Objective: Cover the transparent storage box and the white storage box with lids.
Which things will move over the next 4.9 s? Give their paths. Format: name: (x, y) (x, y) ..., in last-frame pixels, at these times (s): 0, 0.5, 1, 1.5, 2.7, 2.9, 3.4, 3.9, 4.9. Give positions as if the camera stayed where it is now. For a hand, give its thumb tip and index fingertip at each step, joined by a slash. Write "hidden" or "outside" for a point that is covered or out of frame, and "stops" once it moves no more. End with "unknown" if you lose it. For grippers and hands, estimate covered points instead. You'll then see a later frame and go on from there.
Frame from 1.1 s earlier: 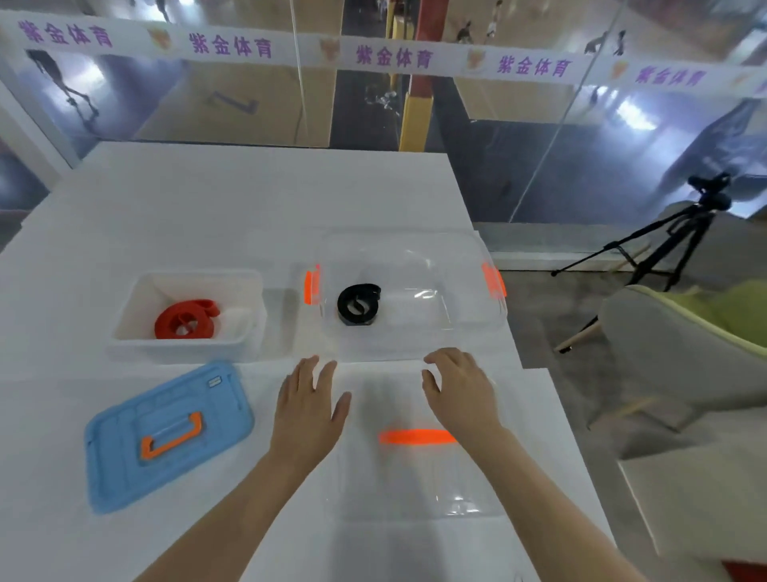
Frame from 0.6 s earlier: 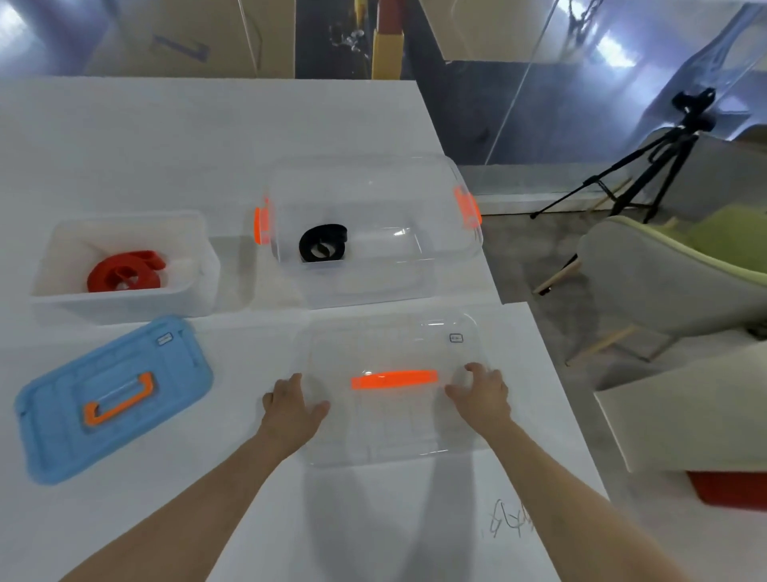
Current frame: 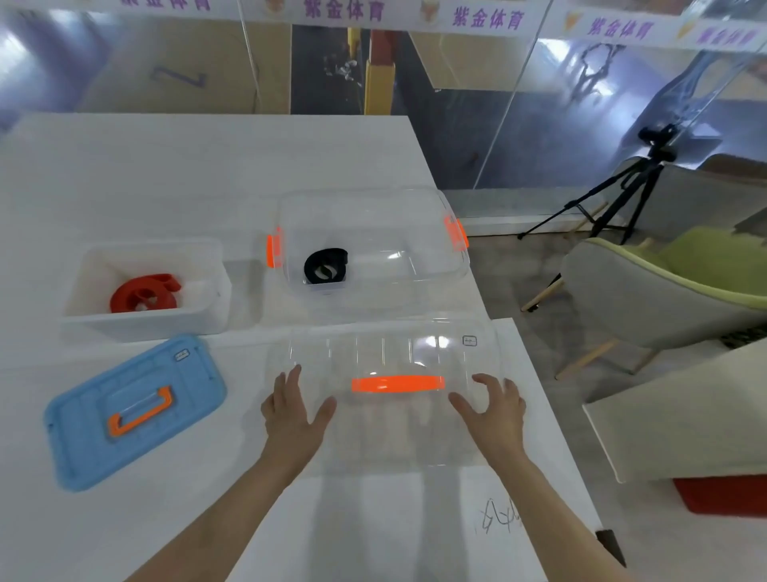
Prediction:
transparent lid with orange handle: (397, 386) (376, 240) (369, 223) (370, 231) stops
blue lid with orange handle: (135, 409) (135, 409) (135, 409) (135, 409) (135, 409) (134, 408) (134, 416) (113, 346) (148, 274)
left hand: (329, 398)/(295, 367) (326, 258)/(288, 235) (331, 252)/(295, 228) (335, 265)/(294, 231) (81, 417)/(62, 395) (76, 438)/(54, 414) (60, 437)/(54, 420) (13, 377)/(10, 350) (105, 304)/(100, 271)
right hand: (450, 394)/(471, 380) (434, 254)/(450, 236) (416, 233)/(431, 219) (418, 243)/(433, 227) (156, 390)/(173, 363) (156, 398)/(174, 368) (148, 406)/(179, 387) (131, 363)/(158, 338) (153, 296)/(181, 277)

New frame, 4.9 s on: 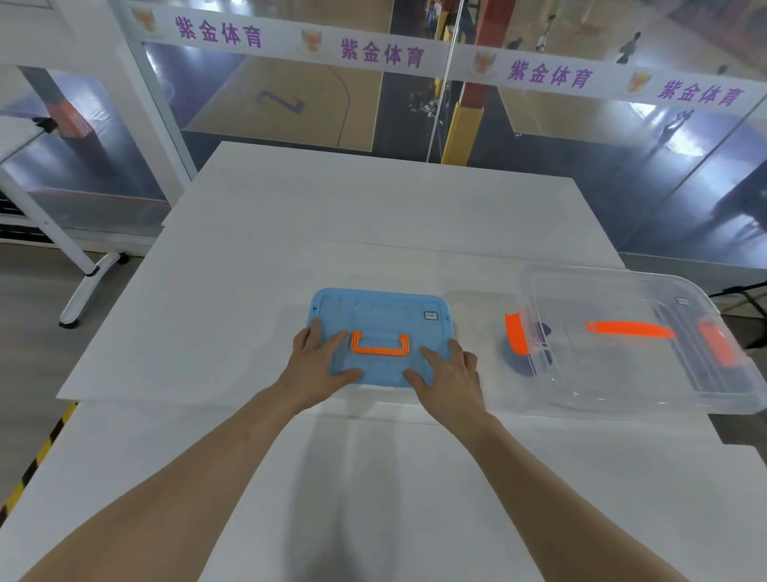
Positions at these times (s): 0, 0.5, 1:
right hand: (407, 370)/(422, 348) (417, 377)/(425, 358) (421, 379)/(426, 359)

